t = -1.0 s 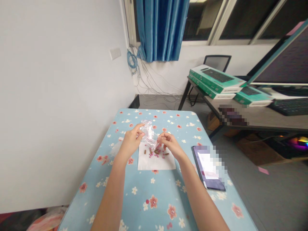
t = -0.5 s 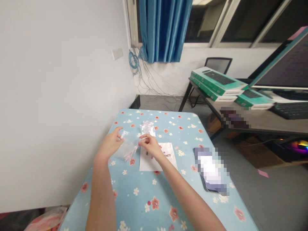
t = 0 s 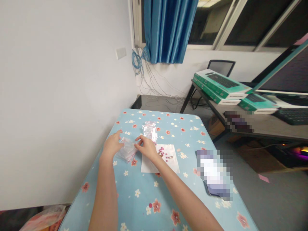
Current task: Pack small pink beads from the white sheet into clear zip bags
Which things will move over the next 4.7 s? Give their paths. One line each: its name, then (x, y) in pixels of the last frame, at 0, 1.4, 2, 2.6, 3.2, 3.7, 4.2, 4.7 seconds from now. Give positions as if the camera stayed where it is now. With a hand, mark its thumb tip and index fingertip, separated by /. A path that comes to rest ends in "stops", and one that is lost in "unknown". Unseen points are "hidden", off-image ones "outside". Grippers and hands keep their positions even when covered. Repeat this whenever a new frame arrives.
clear zip bag: (150, 132) (153, 132) (158, 134) (159, 137) (159, 136) (159, 134) (157, 136) (163, 144)
left hand: (122, 143)/(122, 132) (151, 132)/(150, 129) (155, 135)/(156, 137) (160, 141)/(160, 140) (160, 139)/(160, 140) (157, 139)/(158, 142) (151, 135)/(152, 137) (166, 156)/(168, 136)
right hand: (137, 144)/(136, 141) (160, 134)/(160, 136) (164, 132)/(163, 139) (164, 134)/(163, 137) (161, 136)/(159, 138) (161, 138)/(160, 142) (164, 138)/(163, 142) (167, 143)/(167, 146)

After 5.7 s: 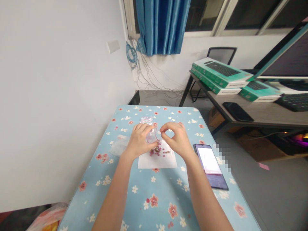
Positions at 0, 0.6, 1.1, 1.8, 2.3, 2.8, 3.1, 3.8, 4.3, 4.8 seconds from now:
clear zip bag: (155, 135) (153, 134) (147, 135) (146, 136) (147, 137) (148, 138) (148, 137) (145, 132) (146, 131) (143, 132)
left hand: (155, 141)/(157, 128) (150, 142)/(153, 128) (140, 141)/(145, 128) (136, 141)/(143, 131) (137, 141)/(144, 130) (137, 142)/(147, 132) (138, 141)/(148, 131) (142, 137)/(142, 124) (141, 137)/(142, 124) (137, 133)/(135, 119)
right hand: (164, 132)/(161, 133) (162, 132)/(160, 130) (157, 138)/(155, 139) (156, 141)/(154, 143) (156, 141)/(154, 143) (157, 141)/(155, 143) (157, 141)/(155, 142) (155, 136)/(156, 136) (155, 137)/(156, 138) (153, 137)/(154, 130)

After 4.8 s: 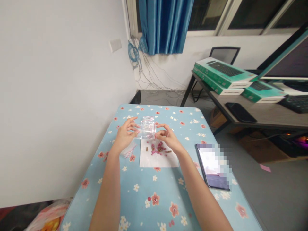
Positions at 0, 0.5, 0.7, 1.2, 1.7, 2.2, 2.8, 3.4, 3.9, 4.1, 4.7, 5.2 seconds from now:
clear zip bag: (146, 131) (123, 141) (120, 142) stops
clear zip bag: hidden (148, 126) (148, 126) (148, 126) (148, 126) (148, 126) (149, 126) (157, 126) (157, 127) stops
left hand: (139, 132)/(137, 118) (119, 137)/(120, 124) (124, 133)/(125, 124) (135, 139)/(134, 135) (140, 128)/(138, 124) (143, 129)/(142, 124) (145, 130)/(143, 121) (152, 126)/(153, 126) (153, 127)/(155, 128) (153, 127)/(156, 128) (154, 128)/(159, 129) (160, 132)/(159, 130)
right hand: (155, 136)/(156, 129) (152, 138)/(153, 138) (151, 139)/(152, 139) (155, 142)/(155, 143) (155, 140)/(155, 140) (158, 137)/(157, 133) (154, 136)/(154, 132) (162, 126)/(161, 128) (162, 126)/(164, 129) (160, 125)/(160, 129) (160, 126)/(159, 129) (160, 128)/(160, 130)

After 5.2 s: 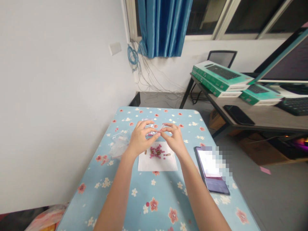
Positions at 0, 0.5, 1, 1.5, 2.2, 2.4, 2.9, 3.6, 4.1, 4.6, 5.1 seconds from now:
clear zip bag: (156, 132) (156, 133) (156, 134) (158, 139) (158, 136) (157, 136) (156, 136) (150, 134) (150, 137) (150, 140) (150, 140)
left hand: (158, 135)/(157, 133) (155, 137)/(155, 141) (151, 136)/(153, 133) (162, 150)/(162, 132) (155, 141)/(157, 128) (155, 141)/(157, 129) (155, 141)/(158, 128) (141, 140)/(147, 129) (138, 140)/(147, 130) (138, 140)/(148, 131) (139, 140)/(150, 130)
right hand: (159, 131)/(158, 133) (158, 135)/(158, 138) (162, 135)/(161, 139) (164, 138)/(163, 141) (165, 134)/(165, 134) (163, 135)/(163, 133) (163, 138)/(157, 132) (158, 139)/(158, 134) (158, 140)/(157, 140) (158, 144)/(158, 144) (159, 144)/(159, 145)

